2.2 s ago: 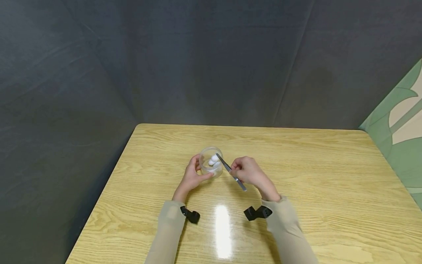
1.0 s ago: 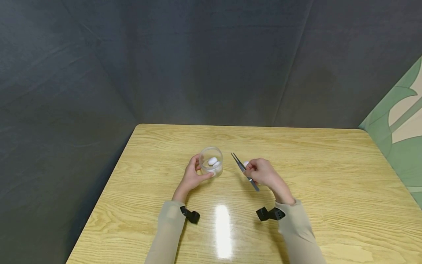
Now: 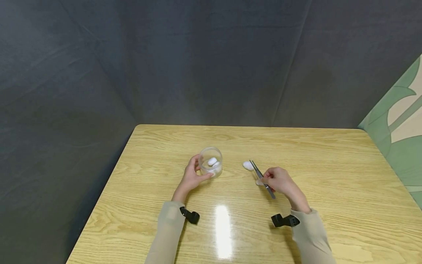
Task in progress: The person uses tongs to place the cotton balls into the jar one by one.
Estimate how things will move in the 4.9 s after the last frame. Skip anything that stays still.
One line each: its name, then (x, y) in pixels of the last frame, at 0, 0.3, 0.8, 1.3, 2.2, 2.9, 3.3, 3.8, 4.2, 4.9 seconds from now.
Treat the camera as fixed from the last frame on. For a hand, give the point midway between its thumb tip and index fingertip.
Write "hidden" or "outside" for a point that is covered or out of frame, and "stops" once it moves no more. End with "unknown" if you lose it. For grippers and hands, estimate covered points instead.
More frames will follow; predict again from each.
metal tongs: (262, 179) (265, 181) (264, 183) (264, 184) (264, 178) (257, 172) (250, 171) (239, 172) (234, 172) (230, 174)
white cotton ball: (248, 166) (248, 166) (248, 166) (248, 166) (248, 159) (241, 152) (233, 150) (221, 150) (216, 152) (214, 157)
right hand: (266, 182) (270, 183) (268, 185) (267, 185) (268, 179) (262, 173) (255, 172) (244, 172) (239, 173) (236, 176)

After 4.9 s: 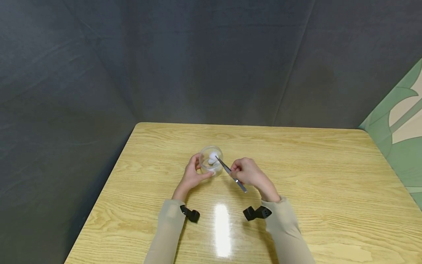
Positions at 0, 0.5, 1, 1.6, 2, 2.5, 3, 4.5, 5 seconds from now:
metal tongs: (231, 173) (231, 174) (235, 174) (243, 177) (250, 179) (260, 182) (268, 185) (279, 199) (279, 196)
white cotton ball: (214, 156) (206, 163) stops
right hand: (237, 175) (237, 175) (240, 176) (248, 179) (255, 181) (264, 183) (275, 187) (283, 200) (284, 197)

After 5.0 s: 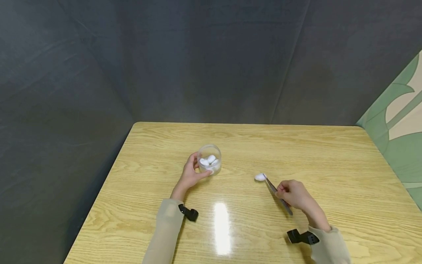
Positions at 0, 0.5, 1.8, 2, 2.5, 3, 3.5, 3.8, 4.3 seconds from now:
metal tongs: (278, 194) (275, 185) (257, 174) (254, 173) (242, 170) (234, 170) (229, 169) (228, 169) (231, 170)
white cotton ball: (260, 177) (257, 168) (239, 157) (236, 156) (225, 153) (216, 154) (212, 155) (206, 157) (206, 157)
right hand: (282, 195) (280, 186) (262, 175) (258, 174) (247, 171) (238, 171) stops

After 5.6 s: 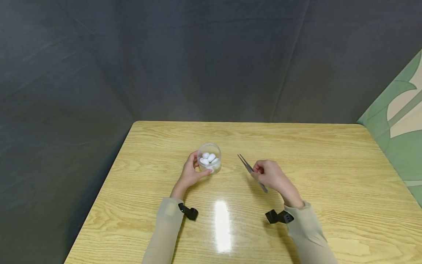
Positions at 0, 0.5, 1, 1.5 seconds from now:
metal tongs: (253, 173) (260, 176) (267, 180) (269, 181)
right hand: (258, 174) (265, 177) (272, 181) (275, 183)

